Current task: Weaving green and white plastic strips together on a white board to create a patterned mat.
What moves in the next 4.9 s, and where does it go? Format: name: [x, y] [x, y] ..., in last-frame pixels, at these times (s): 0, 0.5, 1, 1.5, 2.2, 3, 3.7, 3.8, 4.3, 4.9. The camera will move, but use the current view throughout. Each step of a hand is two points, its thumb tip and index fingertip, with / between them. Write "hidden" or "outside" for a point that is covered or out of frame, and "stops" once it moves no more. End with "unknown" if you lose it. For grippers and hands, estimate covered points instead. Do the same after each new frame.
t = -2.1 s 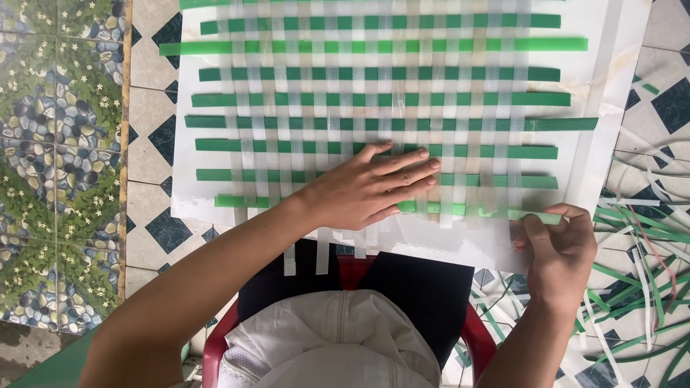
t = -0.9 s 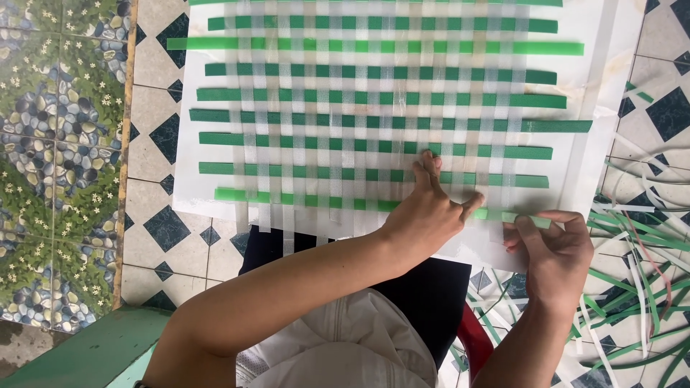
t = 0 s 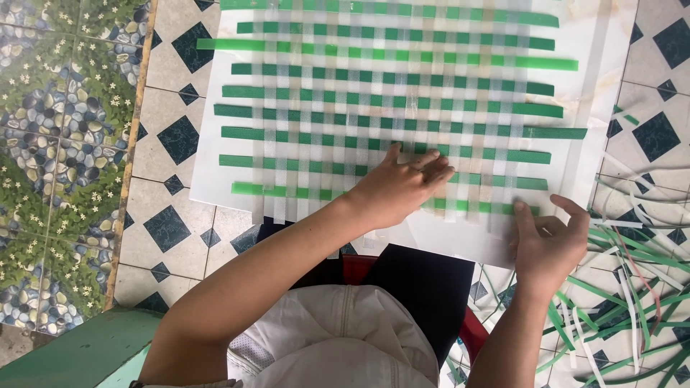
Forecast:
left hand: [404, 184]/[449, 169] [335, 175]/[361, 141] [347, 181]/[362, 151] [344, 175]/[358, 148] [343, 172]/[357, 148] [356, 203]/[383, 174] [358, 216]/[394, 183] [358, 216]/[395, 181] [356, 216]/[393, 186] [355, 217]/[396, 188]
right hand: [519, 201]/[550, 203] [494, 219]/[527, 181] [401, 204]/[398, 147] [409, 196]/[397, 147] [412, 184]/[398, 151] [408, 180]/[413, 160] [405, 192]/[410, 162] [406, 193]/[410, 162] [406, 200]/[407, 161] [412, 197]/[407, 160]

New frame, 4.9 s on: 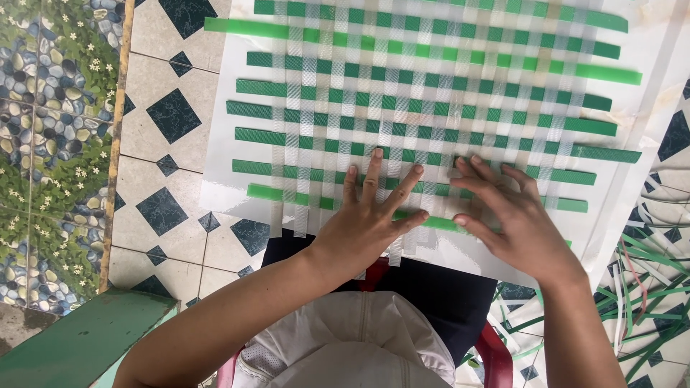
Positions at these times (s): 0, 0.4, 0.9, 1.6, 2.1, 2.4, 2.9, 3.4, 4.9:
left hand: [383, 235]/[435, 211] [375, 230]/[430, 211] [403, 211]/[430, 195] [423, 194]/[433, 217] [420, 196]/[434, 215] [436, 201]/[452, 205] [431, 204]/[449, 203] [431, 209]/[448, 202] [432, 221]/[440, 201]
right hand: [455, 225]/[452, 184] [583, 242]/[603, 226] [551, 247]/[579, 234] [546, 256]/[575, 244] [546, 257]/[571, 246] [542, 259]/[569, 250] [545, 254]/[568, 249] [551, 244]/[573, 239] [546, 248]/[570, 232]

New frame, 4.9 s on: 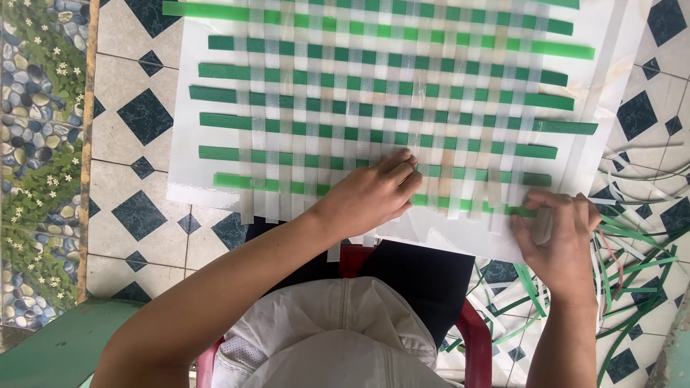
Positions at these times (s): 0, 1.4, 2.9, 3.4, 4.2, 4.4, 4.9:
left hand: [403, 198]/[409, 177] [387, 185]/[408, 180] [396, 177]/[403, 176] [392, 178]/[402, 177] [389, 180]/[403, 180] [401, 172]/[403, 187] [499, 170]/[498, 165]
right hand: [514, 219]/[535, 201] [516, 209]/[515, 194] unknown

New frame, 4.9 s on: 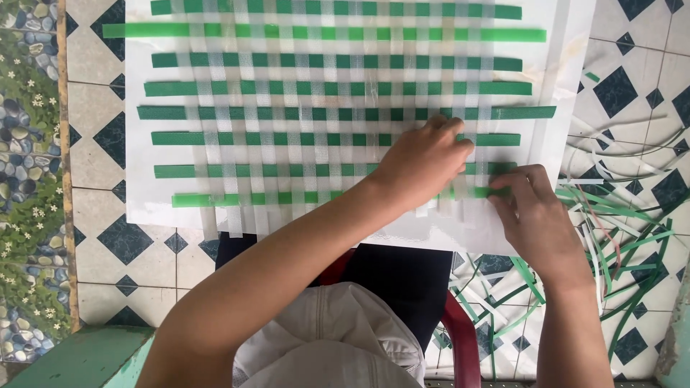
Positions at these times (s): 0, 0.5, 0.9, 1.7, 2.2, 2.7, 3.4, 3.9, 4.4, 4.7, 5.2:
left hand: [455, 163]/[453, 158] [450, 179]/[468, 178] [456, 180]/[461, 175] [452, 184]/[472, 172] [455, 183]/[472, 175] [456, 183]/[469, 177] [451, 179]/[470, 162] [447, 176]/[464, 166] [337, 154]/[386, 132] [268, 206]/[286, 169] [266, 203]/[280, 178]
right hand: [495, 199]/[496, 188] [493, 205]/[495, 190] [492, 205]/[494, 190] [496, 204]/[496, 196] [496, 204]/[498, 195] [496, 203]/[497, 196] [495, 205]/[495, 196] [496, 194]/[494, 185] [492, 198]/[500, 187] [489, 199]/[495, 184] [477, 193]/[456, 164]

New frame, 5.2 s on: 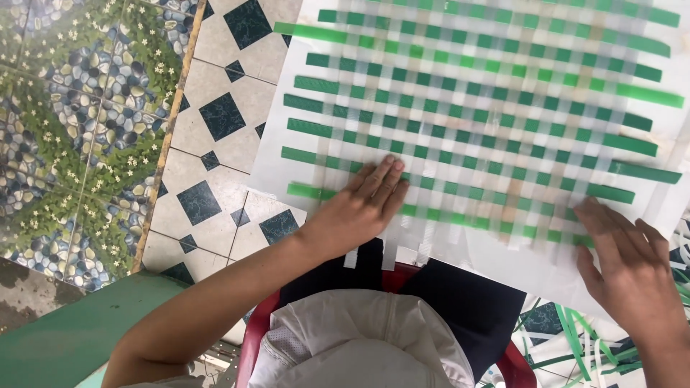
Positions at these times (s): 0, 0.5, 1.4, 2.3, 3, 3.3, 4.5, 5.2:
left hand: [381, 202]/[406, 182] [372, 199]/[393, 178] [309, 224]/[297, 183] [300, 222]/[289, 176] [305, 221]/[305, 181] [306, 219]/[307, 185] [311, 186]/[316, 178] [321, 174]/[306, 178]
right hand: [591, 243]/[579, 210] [591, 236]/[577, 207] [344, 208]/[333, 186] [346, 201]/[333, 190] stops

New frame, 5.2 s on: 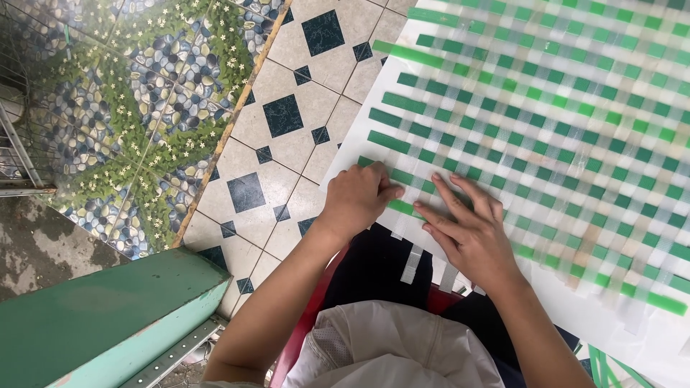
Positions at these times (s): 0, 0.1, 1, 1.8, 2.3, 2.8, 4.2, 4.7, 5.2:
left hand: [399, 191]/[383, 192] [400, 191]/[384, 193] [398, 183]/[386, 191] [397, 190]/[387, 197] [395, 177]/[384, 188] [397, 234]/[403, 193] [388, 228]/[409, 184] [389, 233]/[404, 194] [392, 234]/[403, 195]

